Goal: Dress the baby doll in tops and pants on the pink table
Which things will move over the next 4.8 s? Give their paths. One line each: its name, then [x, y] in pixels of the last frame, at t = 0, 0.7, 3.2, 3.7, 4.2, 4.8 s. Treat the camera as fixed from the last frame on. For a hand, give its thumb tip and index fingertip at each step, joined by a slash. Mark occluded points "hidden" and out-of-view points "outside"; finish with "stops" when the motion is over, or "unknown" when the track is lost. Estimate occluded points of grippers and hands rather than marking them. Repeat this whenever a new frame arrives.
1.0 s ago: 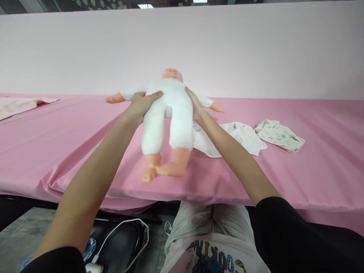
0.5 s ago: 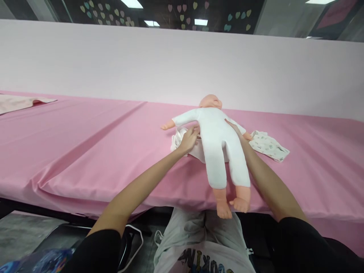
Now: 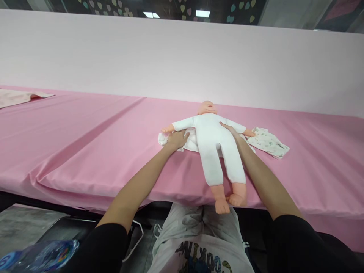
baby doll with white cloth body: hidden [213, 139] [215, 142] [211, 143] [207, 144] [208, 145]
white patterned baby top: [191, 141] [190, 142] [192, 136] [193, 140] [196, 135] [200, 129]
left hand: [189, 133]/[187, 131] [181, 131]/[180, 132] [199, 114]/[205, 111] [206, 122]/[208, 116] unknown

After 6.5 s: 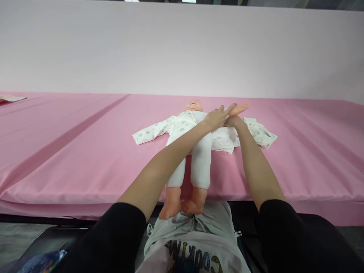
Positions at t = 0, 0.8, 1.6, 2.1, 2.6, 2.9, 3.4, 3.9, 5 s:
baby doll with white cloth body: [192, 140] [183, 140] [182, 140] [180, 140] [178, 139] stops
white patterned baby top: [185, 126] [181, 128] [180, 128] [180, 127] [183, 132] [183, 131] [184, 132] [186, 128] [187, 119]
left hand: [221, 118]/[230, 108] [210, 122]/[215, 115] [220, 121]/[218, 114] unknown
right hand: [222, 116]/[225, 112] [228, 105]/[225, 103] [232, 110]/[229, 106] [210, 112]/[206, 110] [194, 134]/[201, 127] [196, 109]/[198, 113] [193, 114]/[193, 116] [192, 107]/[191, 110] [199, 123]/[199, 117]

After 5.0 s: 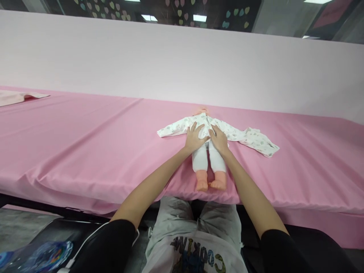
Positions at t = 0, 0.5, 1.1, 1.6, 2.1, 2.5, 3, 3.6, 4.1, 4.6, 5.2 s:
white patterned baby top: [204, 126] [206, 126] [226, 135] stops
white patterned baby pants: [260, 142] [260, 142] [264, 143] [259, 140] [275, 117] [220, 112] [229, 125] [254, 88] [231, 97] [209, 96] [195, 99]
left hand: [211, 137]/[204, 125] [202, 129]/[201, 131] [188, 128]/[190, 127] [188, 135]/[189, 131] [200, 117]/[193, 103] [204, 118]/[198, 108] [220, 116]/[216, 102] [233, 97]/[230, 68] [236, 45]/[219, 49] [216, 10]/[194, 37] outside/[231, 20]
right hand: [211, 130]/[210, 125] [217, 126]/[214, 126] [251, 136]/[256, 131] [252, 148]/[262, 144] [270, 118]/[274, 109] [227, 109]/[224, 109] [223, 111]/[221, 107] [256, 57]/[257, 52] [240, 62]/[232, 36] [249, 78]/[266, 73] [214, 57]/[223, 42]

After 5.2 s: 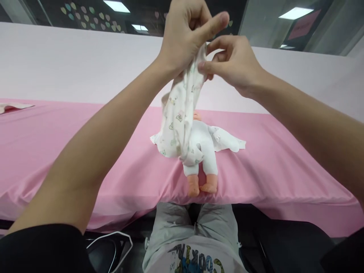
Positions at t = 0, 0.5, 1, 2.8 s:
white patterned baby pants: [181, 110] [192, 104] [214, 91] [203, 129]
left hand: [232, 19]/[208, 42] [194, 25]/[184, 45] [194, 69]/[182, 67] [204, 112]/[199, 110]
right hand: [197, 71]/[204, 59] [212, 92]/[222, 83] [250, 72]/[261, 75] [201, 98]/[203, 100]

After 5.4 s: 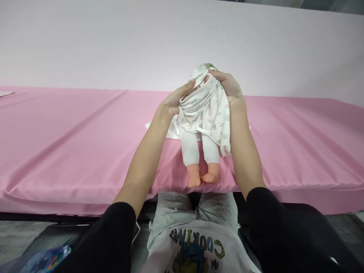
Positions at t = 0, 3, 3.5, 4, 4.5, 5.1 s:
baby doll with white cloth body: [199, 143] hidden [200, 138] [198, 132] [197, 128] [195, 134]
white patterned baby pants: [207, 106] [200, 115] [190, 123] [188, 122] [203, 131] [201, 134]

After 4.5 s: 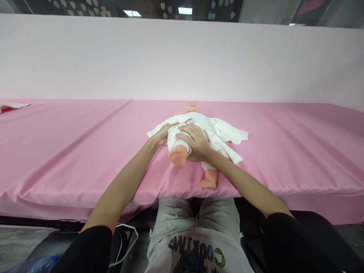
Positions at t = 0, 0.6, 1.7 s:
baby doll with white cloth body: [195, 135] [194, 140] [198, 146]
left hand: [183, 122]/[186, 126] [186, 125]/[188, 118] [203, 112]/[211, 103]
right hand: [178, 152]/[175, 137] [173, 173]/[168, 163] [204, 121]/[203, 124]

